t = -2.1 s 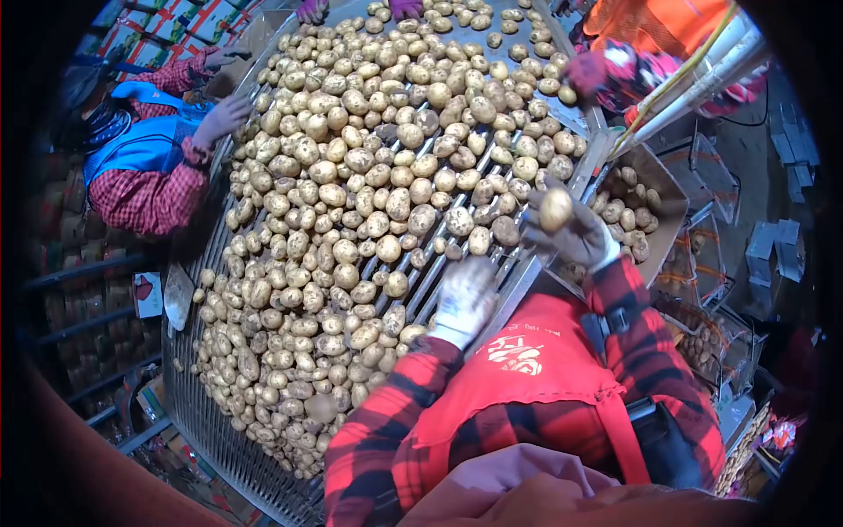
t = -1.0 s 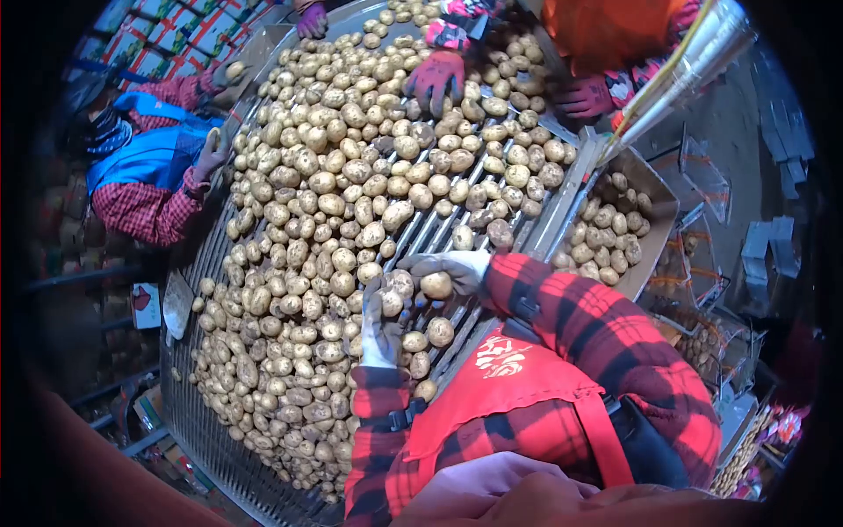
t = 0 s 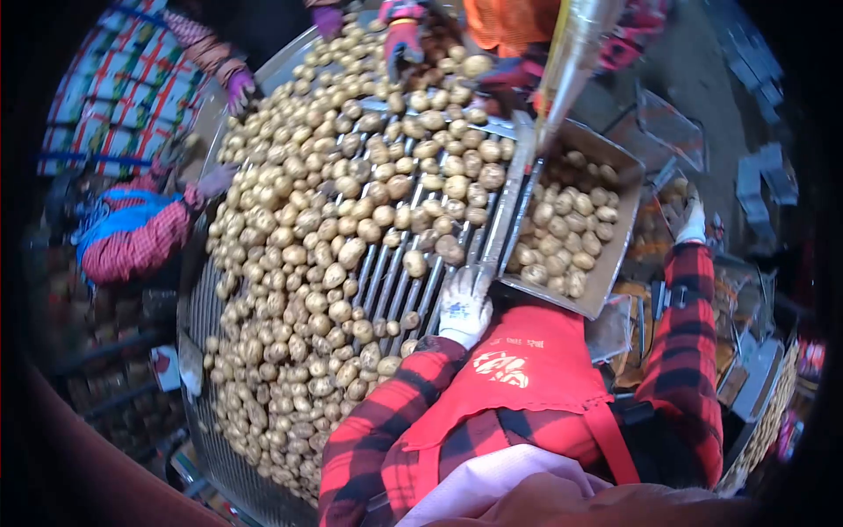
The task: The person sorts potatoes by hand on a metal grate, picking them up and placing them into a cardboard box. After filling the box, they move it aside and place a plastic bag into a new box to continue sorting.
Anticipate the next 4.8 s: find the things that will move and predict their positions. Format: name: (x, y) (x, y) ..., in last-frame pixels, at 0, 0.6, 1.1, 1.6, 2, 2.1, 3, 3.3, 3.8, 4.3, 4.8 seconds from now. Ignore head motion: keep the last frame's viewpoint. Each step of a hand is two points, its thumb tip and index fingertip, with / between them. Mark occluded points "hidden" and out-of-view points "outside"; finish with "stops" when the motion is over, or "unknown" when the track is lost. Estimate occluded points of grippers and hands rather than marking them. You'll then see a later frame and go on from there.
round yellow potato: hidden hidden hidden (372, 312) (366, 326) (369, 328) (366, 350) (351, 351) (355, 341) (324, 349) (338, 373)
speckled yellow potato: hidden hidden hidden hidden hidden (354, 236) (364, 324) (348, 326) (347, 317) (310, 334) (320, 361)
oval yellow potato: hidden hidden hidden hidden hidden hidden hidden hidden hidden (282, 240) (329, 344)
left hand: (487, 303)/(487, 269) (460, 319)/(457, 292) (383, 289)/(387, 273) (356, 304)/(362, 287) (347, 319)/(353, 302) (352, 320)/(356, 303) (345, 334)/(364, 307) (326, 330)/(347, 307) (326, 326)/(342, 302) (300, 341)/(304, 319) (306, 369)/(310, 352)
right hand: (680, 184)/(670, 176) (439, 227)/(426, 222) (332, 188)/(334, 179) (284, 242)/(271, 242) (356, 245)/(332, 230) (362, 243)/(339, 226) (282, 259)/(272, 242) (274, 234)/(260, 234) (270, 214)/(251, 215) (280, 247)/(277, 227) (280, 311)/(270, 313)

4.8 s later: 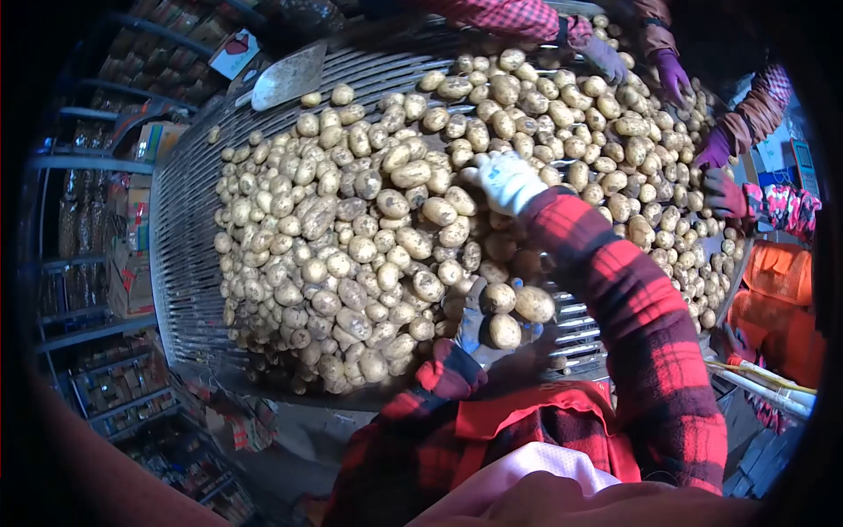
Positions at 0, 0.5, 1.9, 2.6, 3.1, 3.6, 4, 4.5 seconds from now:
round yellow potato: (503, 331) (451, 328) hidden hidden hidden hidden hidden hidden
speckled yellow potato: (498, 298) (440, 296) hidden hidden hidden hidden hidden hidden
oval yellow potato: (533, 304) (481, 297) hidden hidden hidden hidden hidden hidden
large pale potato: hidden hidden hidden hidden hidden (639, 309) (636, 404) hidden
oblong pale potato: hidden hidden hidden hidden hidden (630, 348) (621, 429) hidden
left hand: (471, 281)/(499, 278) (423, 288)/(447, 281) (641, 426)/(648, 409) (547, 396)/(567, 384) (558, 396)/(583, 382) (571, 284)/(590, 258) (573, 285)/(584, 265) (586, 301)/(582, 271)
right hand: (491, 190)/(474, 173) (407, 190)/(388, 167) (657, 433)/(657, 418) (588, 232)/(587, 208) (630, 294)/(630, 283) (646, 323)/(640, 292) (644, 415)/(640, 393) (666, 469)/(667, 460)

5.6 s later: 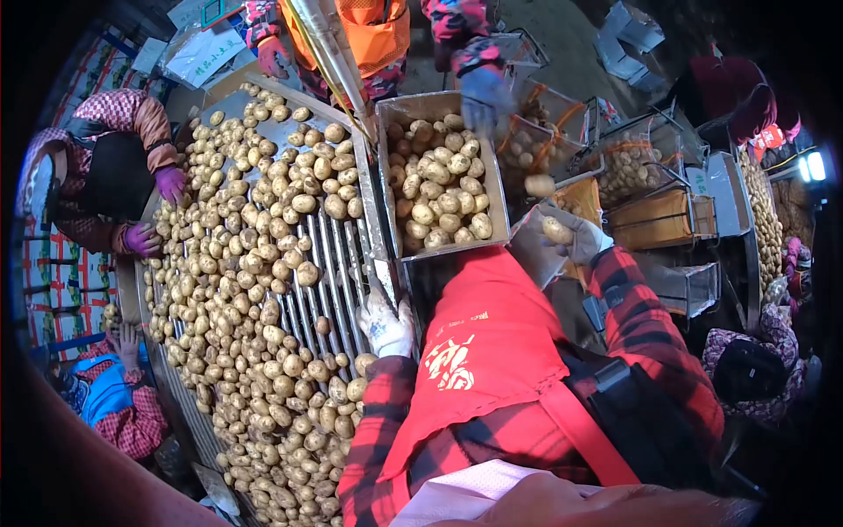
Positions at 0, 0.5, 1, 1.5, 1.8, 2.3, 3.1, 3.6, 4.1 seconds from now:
large oval potato: hidden hidden hidden hidden hidden hidden (329, 405) (346, 436) (359, 450)
round yellow potato: hidden hidden hidden hidden hidden hidden (312, 370) (323, 424) (336, 440)
round yellow potato: hidden hidden hidden hidden hidden hidden hidden (275, 383) (330, 421)
left hand: (404, 304)/(371, 282) (406, 306)/(375, 283) (410, 318)/(392, 301) (390, 315)/(387, 291) (388, 335)/(390, 329) (342, 347)/(341, 333) (297, 404)/(303, 373) (304, 435)/(308, 406) (311, 447)/(313, 419)
right hand: (558, 218)/(544, 210) (451, 215)/(442, 199) (257, 287)/(236, 280) (257, 270)/(236, 262) (267, 354)/(243, 347) (284, 238)/(261, 236) (291, 367)/(282, 358) (278, 396)/(275, 385) (271, 375)/(251, 374)

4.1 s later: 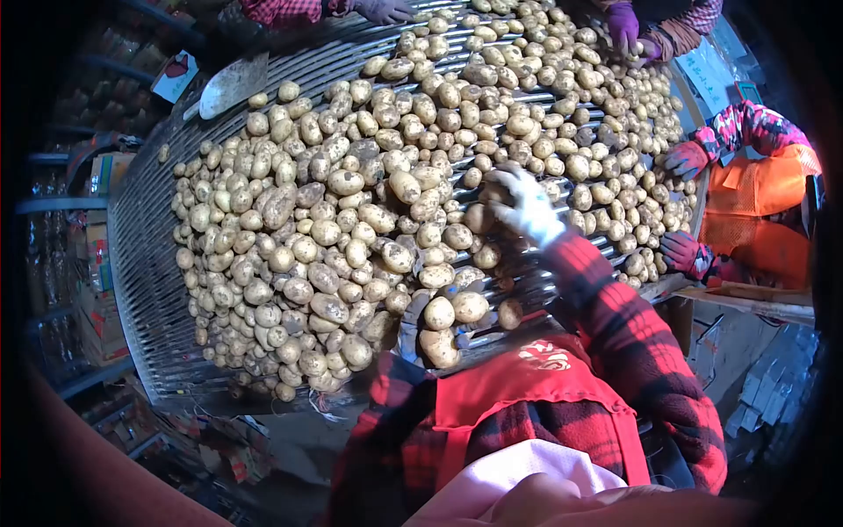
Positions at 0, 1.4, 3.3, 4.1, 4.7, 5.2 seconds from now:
clear plastic bag: hidden hidden hidden (638, 353) (644, 395) (649, 357)
right hand: (493, 206)/(491, 175) (529, 299)/(513, 270) (612, 315)/(614, 298) (540, 468)/(544, 461) (590, 439)/(592, 429) (653, 387)/(651, 374)

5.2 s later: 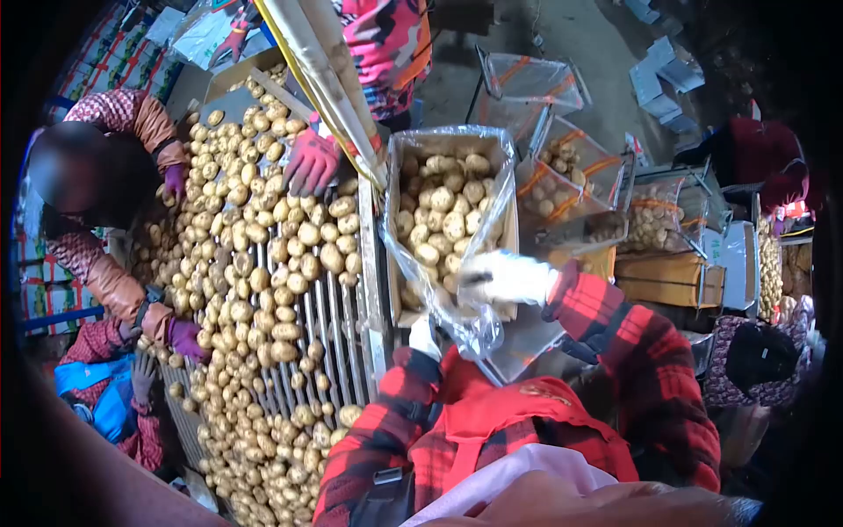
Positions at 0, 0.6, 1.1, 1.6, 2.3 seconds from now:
clear plastic bag: (450, 250) (463, 265) (468, 280) (469, 266) (472, 262)
left hand: (431, 308)/(443, 306) (444, 324)/(451, 321) (441, 321)/(451, 321) (439, 316)/(450, 313) (446, 318)/(456, 317)
right hand: (476, 280)/(464, 269) (457, 202)/(448, 197) (391, 156)/(394, 153) (428, 193)/(427, 171) (471, 156)/(465, 132)

